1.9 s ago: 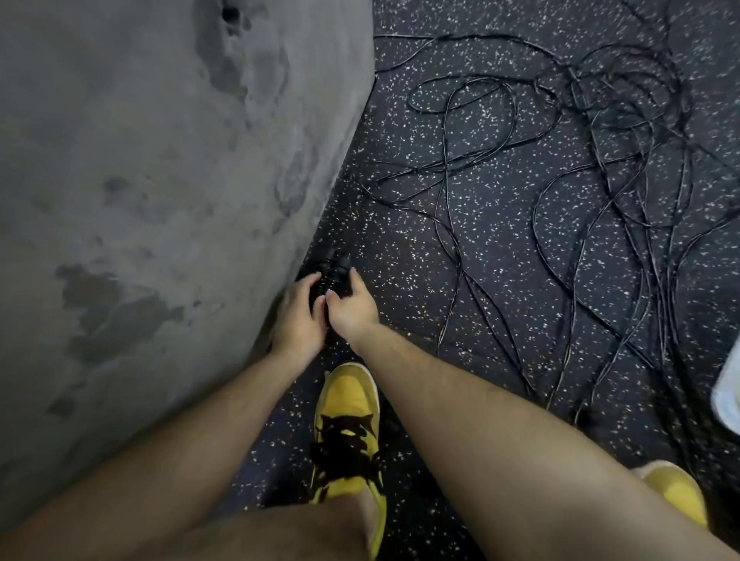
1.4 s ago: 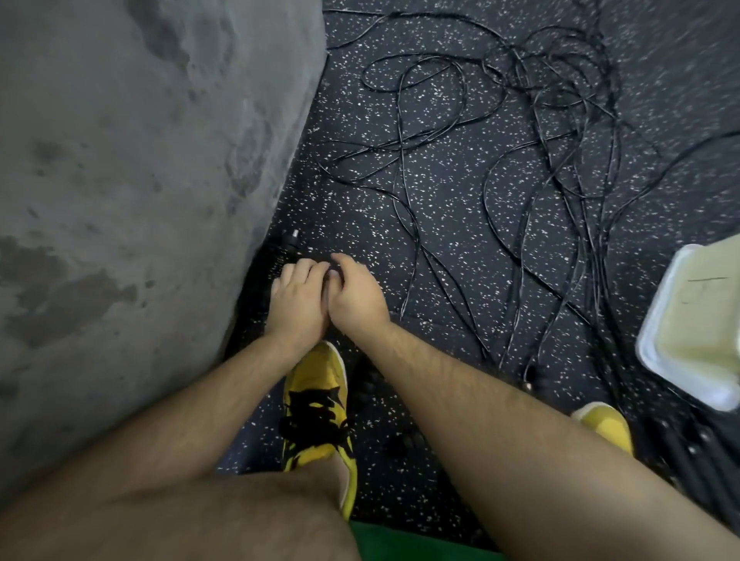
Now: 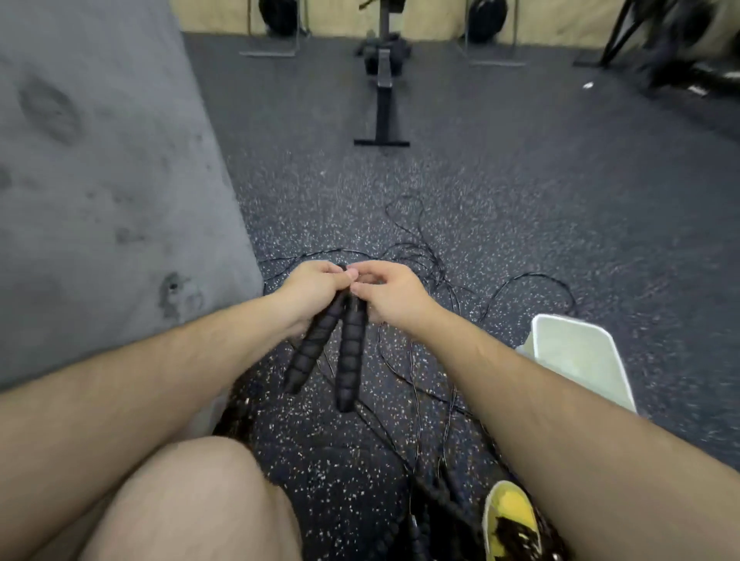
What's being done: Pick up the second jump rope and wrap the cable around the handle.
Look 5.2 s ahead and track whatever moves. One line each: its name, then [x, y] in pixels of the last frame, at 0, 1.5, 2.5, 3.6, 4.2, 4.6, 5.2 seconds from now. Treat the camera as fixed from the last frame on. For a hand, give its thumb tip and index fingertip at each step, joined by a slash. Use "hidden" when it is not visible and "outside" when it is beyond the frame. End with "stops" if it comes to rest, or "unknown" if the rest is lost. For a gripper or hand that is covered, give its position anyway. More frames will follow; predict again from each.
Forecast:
black jump rope: [331, 345] [345, 340] [349, 340] [358, 310] [375, 317] [410, 293] [407, 256]
left hand: [359, 275]/[350, 283] [403, 244]/[395, 256] [409, 237]/[411, 251] [391, 185]/[400, 199] [416, 190]/[409, 200] [379, 197]/[388, 206] [405, 201]/[412, 212]
right hand: [355, 287]/[345, 273] [415, 164]/[405, 164] [423, 174]/[410, 168] [394, 254]/[394, 262] [448, 164]/[439, 162] [379, 271]/[387, 235] [398, 222]/[398, 210]

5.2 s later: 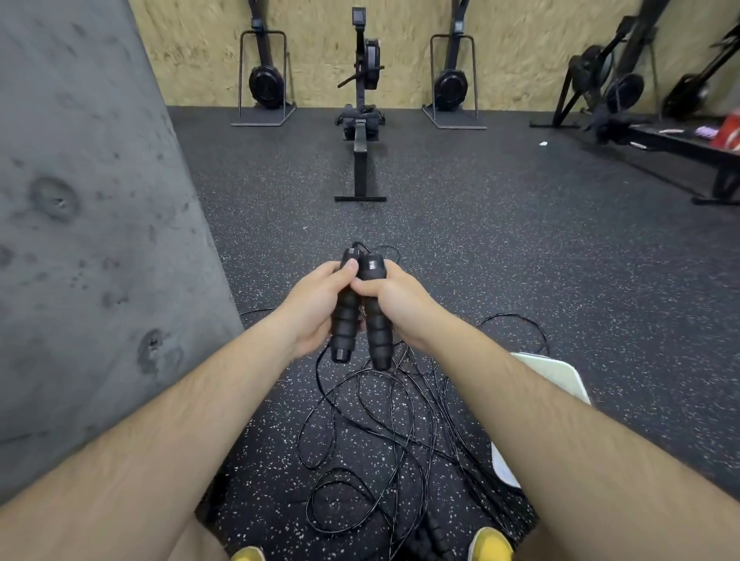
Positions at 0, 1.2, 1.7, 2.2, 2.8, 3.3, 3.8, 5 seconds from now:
black jump rope: [362, 310] [394, 331] [355, 295] [349, 297] [327, 268] [286, 270] [292, 307] [345, 292]
left hand: [357, 264]/[366, 272] [352, 327]/[376, 264] [351, 312]/[330, 282] [360, 330]/[342, 276] [328, 296]/[328, 222] [289, 306]/[286, 234] [274, 338]/[297, 272] [353, 329]/[343, 251]
right hand: [351, 282]/[352, 271] [363, 308]/[359, 302] [369, 331]/[372, 284] [340, 326]/[357, 277] [292, 341]/[310, 294] [265, 331]/[272, 353] [340, 294]/[346, 299] [379, 254]/[375, 260]

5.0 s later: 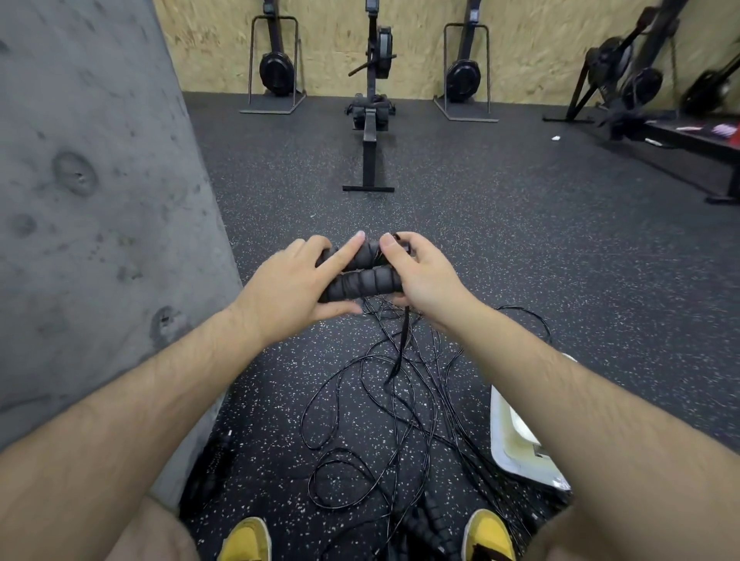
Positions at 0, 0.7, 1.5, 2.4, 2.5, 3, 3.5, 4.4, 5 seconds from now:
black jump rope: [353, 271] [342, 267] [317, 251] [357, 295] [356, 279] [338, 317] [347, 297] [362, 323] [377, 320]
left hand: [360, 306]/[352, 231] [340, 296]/[333, 229] [309, 273]/[318, 217] [355, 318]/[358, 252] [356, 300]/[353, 238] [333, 335]/[348, 284] [347, 320]/[342, 267] [344, 342]/[372, 298] [360, 341]/[379, 289]
right hand: [387, 234]/[383, 241] [405, 234]/[374, 239] [357, 307]/[366, 325] [386, 298]/[368, 293] [376, 302]/[366, 321] [367, 284]/[376, 289] [368, 320]/[366, 348] [370, 295]/[379, 290] [380, 278]/[380, 284]

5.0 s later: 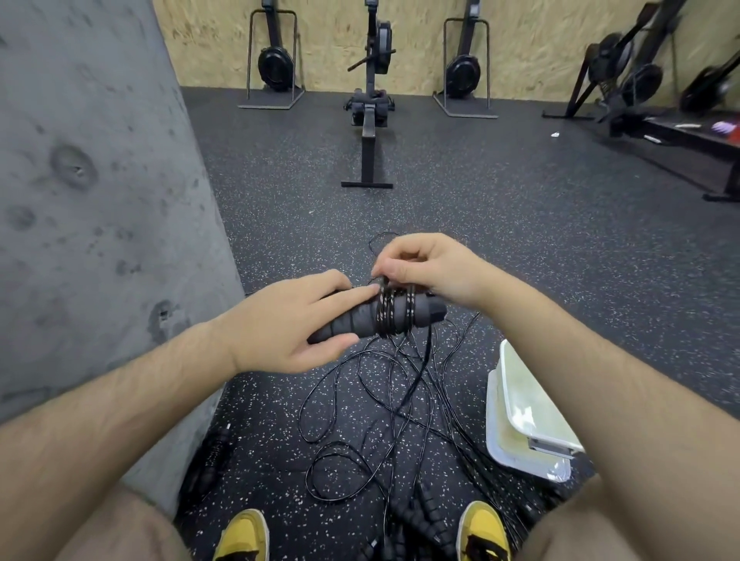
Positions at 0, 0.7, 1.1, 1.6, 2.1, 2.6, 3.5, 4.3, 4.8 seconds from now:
black jump rope: [372, 312] [311, 267] [340, 306] [339, 272] [327, 287] [364, 292] [322, 264] [365, 241] [330, 213]
left hand: [356, 333]/[374, 282] [307, 287]/[325, 245] [325, 326]/[338, 282] [332, 298]/[320, 257] [317, 312]/[314, 279] [344, 322]/[343, 271] [309, 290]/[302, 246] [337, 271]/[346, 235] [297, 218]/[336, 225]
right hand: [376, 271]/[375, 276] [321, 310]/[331, 326] [352, 266]/[359, 267] [341, 304]/[340, 325] [327, 289]/[340, 293] [376, 263]/[371, 265] [333, 299]/[345, 306] [370, 259]/[378, 281] [340, 248]/[339, 233]

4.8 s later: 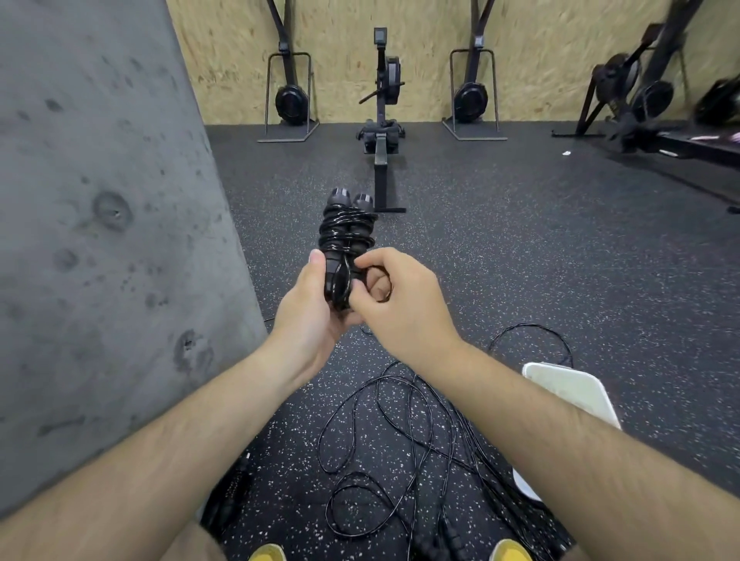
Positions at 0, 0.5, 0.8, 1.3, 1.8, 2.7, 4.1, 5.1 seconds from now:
black jump rope: [347, 248] [348, 243] [340, 242] [316, 234] [336, 237] [342, 234] [332, 229] [362, 239]
left hand: [315, 254]/[353, 258] [325, 255]/[360, 253] [317, 245]/[353, 249] [289, 238]/[331, 243] [310, 243]/[346, 249] [330, 261]/[358, 252] [354, 271]/[326, 232] [370, 311]/[348, 237]
right hand: [357, 281]/[356, 266] [356, 279]/[348, 237] [364, 263]/[350, 253] [332, 303]/[329, 230] [356, 280]/[337, 251] [356, 264]/[363, 270] [332, 264]/[352, 256] [342, 271]/[377, 278]

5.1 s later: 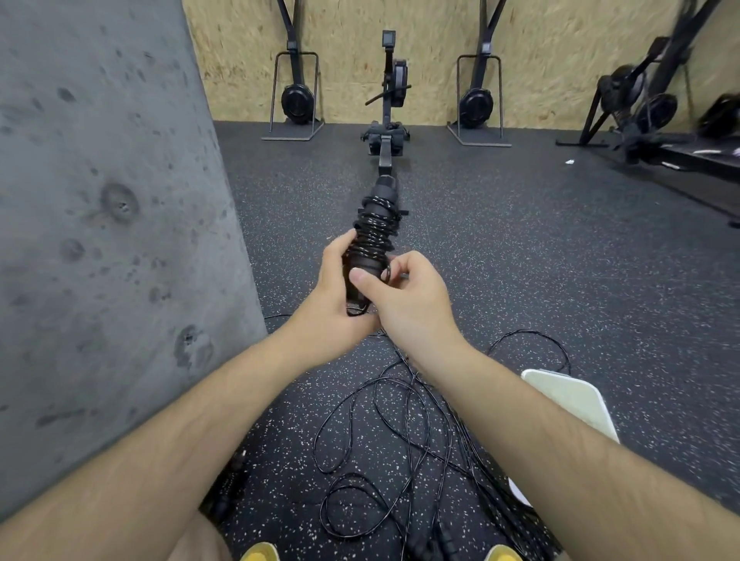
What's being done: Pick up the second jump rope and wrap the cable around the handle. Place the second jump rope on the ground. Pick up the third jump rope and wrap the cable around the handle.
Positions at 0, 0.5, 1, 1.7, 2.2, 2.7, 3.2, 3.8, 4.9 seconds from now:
black jump rope: [372, 241] [331, 257] [334, 253] [287, 283] [273, 403] [265, 469] [259, 472] stops
left hand: [377, 312]/[356, 238] [347, 235]/[337, 227] [342, 227]/[322, 221] [295, 287]/[280, 253] [274, 402]/[269, 375] [257, 480]/[253, 459] [242, 498]/[239, 477] [340, 478]/[347, 470] [383, 530]/[381, 525]
right hand: [351, 272]/[385, 280] [345, 289]/[364, 287] [319, 286]/[359, 280] [280, 307]/[305, 283] [276, 408]/[284, 398] [263, 480]/[273, 472] [256, 476]/[275, 472] [345, 475]/[341, 485] [404, 518]/[406, 526]

